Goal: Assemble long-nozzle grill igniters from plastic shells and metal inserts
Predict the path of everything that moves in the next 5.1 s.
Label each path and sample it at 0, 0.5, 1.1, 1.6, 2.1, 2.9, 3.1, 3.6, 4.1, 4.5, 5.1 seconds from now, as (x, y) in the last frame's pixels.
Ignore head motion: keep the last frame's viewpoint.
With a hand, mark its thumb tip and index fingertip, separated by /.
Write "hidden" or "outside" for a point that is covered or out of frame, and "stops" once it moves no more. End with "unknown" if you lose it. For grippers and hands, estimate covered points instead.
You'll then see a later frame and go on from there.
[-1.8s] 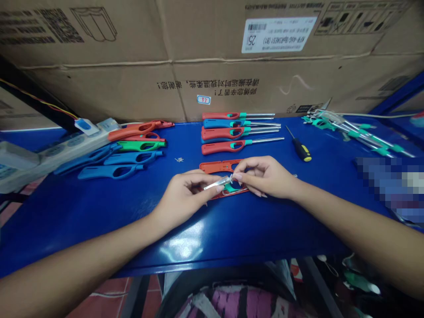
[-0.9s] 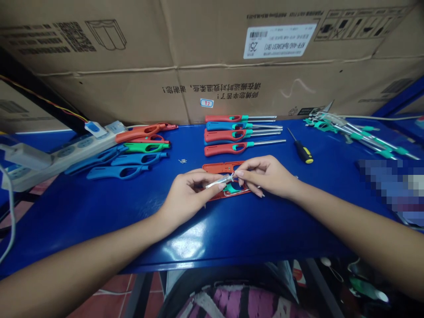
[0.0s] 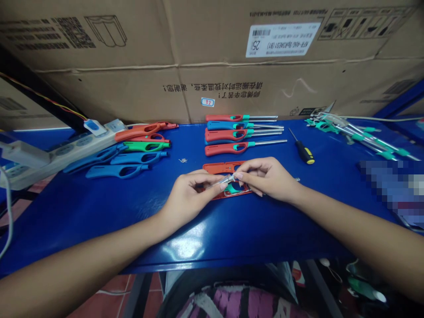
orange igniter body with metal nozzle: (234, 192) (234, 192) (234, 185) (227, 187) (228, 187) (225, 188) (224, 187) (230, 185) (232, 184) (233, 184) (237, 184)
clear gas tank insert: (225, 182) (215, 183) (212, 186) (211, 188) (216, 187) (215, 189) (216, 189) (216, 190) hidden hidden hidden
left hand: (226, 186)/(227, 181) (222, 186)/(221, 179) (215, 190)/(217, 186) (213, 191)/(218, 189) (214, 191)/(217, 188) (213, 191)/(217, 192) (213, 192)/(217, 191) (219, 194)/(225, 189) (220, 194)/(236, 189) stops
right hand: (233, 176)/(236, 180) (237, 160)/(241, 172) (239, 164)/(239, 168) (237, 190)/(223, 187) (237, 187)/(225, 186) (239, 196)/(224, 193) (239, 195)/(224, 192) (245, 185)/(241, 187) (246, 187)/(241, 188) (246, 184)/(242, 187) (252, 171)/(246, 172)

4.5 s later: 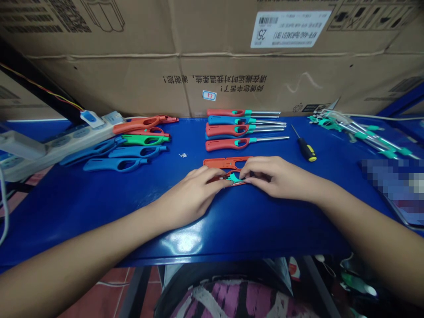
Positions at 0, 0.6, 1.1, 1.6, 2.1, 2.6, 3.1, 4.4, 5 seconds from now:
orange plastic cover shell: (227, 163) (228, 162) (231, 162) (226, 171) (225, 176) (225, 177) (225, 179) hidden hidden
left hand: (219, 190)/(235, 184) (219, 189)/(237, 185) (212, 175)/(225, 160) (214, 178)/(220, 165) (216, 185)/(221, 172) (216, 186)/(221, 175) (216, 186)/(219, 176) (218, 184)/(220, 178) (223, 190)/(222, 175)
right hand: (247, 180)/(243, 183) (253, 167)/(247, 168) (248, 162)/(247, 162) (251, 181)/(235, 163) (252, 181)/(235, 171) (247, 183)/(233, 171) (244, 183)/(235, 170) (244, 182)/(242, 180) (244, 175)/(244, 180)

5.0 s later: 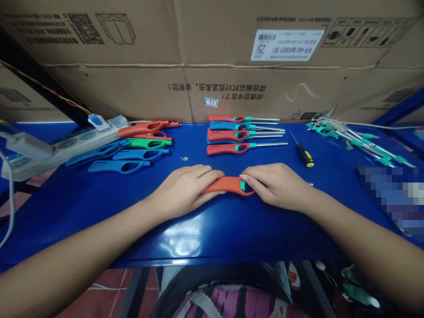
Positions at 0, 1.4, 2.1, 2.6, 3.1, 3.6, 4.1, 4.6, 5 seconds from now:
orange igniter body with metal nozzle: (234, 185) (233, 179) (227, 168) (231, 180) (229, 186) (230, 185) (243, 181) (242, 187) (232, 188)
black and yellow screwdriver: (303, 153) (303, 153) (303, 153) (303, 153) (303, 153) (303, 153) (297, 138) (315, 121) (197, 152)
left hand: (223, 193)/(223, 179) (222, 189)/(224, 179) (214, 177)/(214, 171) (222, 186)/(222, 184) (222, 188)/(212, 200) (224, 195)/(226, 183) (221, 192)/(224, 175) (220, 194)/(224, 182) (218, 193)/(226, 180)
right hand: (243, 179)/(243, 184) (246, 182)/(243, 177) (262, 167)/(261, 159) (245, 182)/(241, 179) (243, 190)/(239, 188) (247, 186)/(247, 184) (272, 155)/(276, 156) (300, 121)/(299, 114) (201, 153)/(199, 152)

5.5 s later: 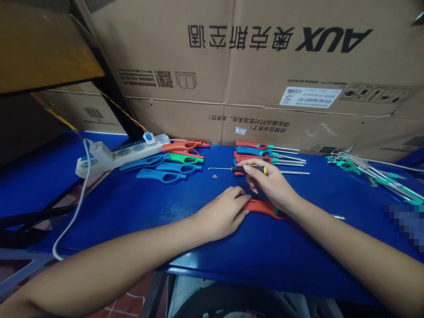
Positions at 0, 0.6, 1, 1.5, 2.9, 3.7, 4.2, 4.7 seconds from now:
orange igniter body with metal nozzle: (264, 208) (278, 206) (281, 204) (280, 204) (271, 205) (262, 207) (261, 207) (265, 206)
black and yellow screwdriver: (244, 169) (291, 166) (292, 172) (291, 174) (303, 184) (305, 189) (309, 195) (298, 181)
left hand: (249, 210)/(255, 201) (259, 210)/(253, 178) (257, 203)/(256, 201) (259, 206)/(259, 207) (265, 223)/(260, 212) (258, 217)/(260, 205) stops
right hand: (242, 166)/(237, 166) (304, 147)/(292, 159) (304, 147)/(291, 163) (296, 148)/(289, 167) (273, 192)/(284, 161) (272, 194)/(281, 175) (275, 198)/(279, 185) (272, 191)/(279, 158)

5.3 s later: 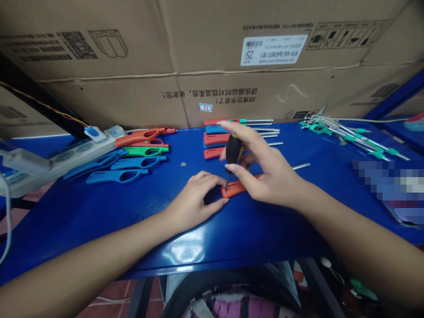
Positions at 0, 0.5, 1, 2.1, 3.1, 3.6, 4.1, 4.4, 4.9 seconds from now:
black and yellow screwdriver: (233, 154) (238, 172) (232, 166) (244, 162) (236, 159) (240, 163) (235, 159) (235, 163) (236, 165)
right hand: (230, 168)/(222, 127) (228, 182)/(217, 149) (240, 169)/(217, 146) (232, 167)/(227, 140) (241, 155)/(221, 134) (230, 173)/(220, 149) (245, 152)/(222, 133) (246, 160)/(218, 143) (236, 168)/(222, 152)

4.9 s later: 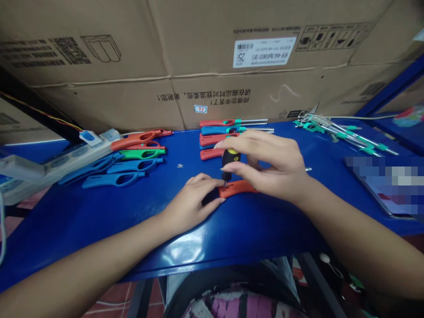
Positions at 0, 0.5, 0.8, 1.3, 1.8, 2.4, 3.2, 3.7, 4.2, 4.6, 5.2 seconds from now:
orange igniter body with metal nozzle: (240, 187) (237, 191) (230, 194) (238, 183) (236, 175) (229, 147) stops
black and yellow screwdriver: (229, 164) (224, 166) (222, 171) (277, 111) (320, 111) (300, 144) hidden hidden hidden hidden hidden
left hand: (223, 200)/(228, 187) (223, 199)/(229, 189) (223, 199)/(227, 194) (209, 193)/(219, 182) (219, 182)/(223, 177) (215, 151)/(219, 144) (214, 156)/(213, 146) (212, 153)/(213, 145) (212, 155)/(212, 144) (212, 153)/(211, 145) (214, 154)/(215, 145)
right hand: (229, 168)/(214, 152) (221, 173)/(207, 155) (214, 185)/(206, 159) (272, 115)/(277, 79) (309, 114)/(315, 107) (304, 154)/(295, 147) (271, 139)/(273, 137) (267, 143)/(264, 138) (267, 143)/(263, 136) (266, 141)/(265, 137) (263, 142)/(267, 128)

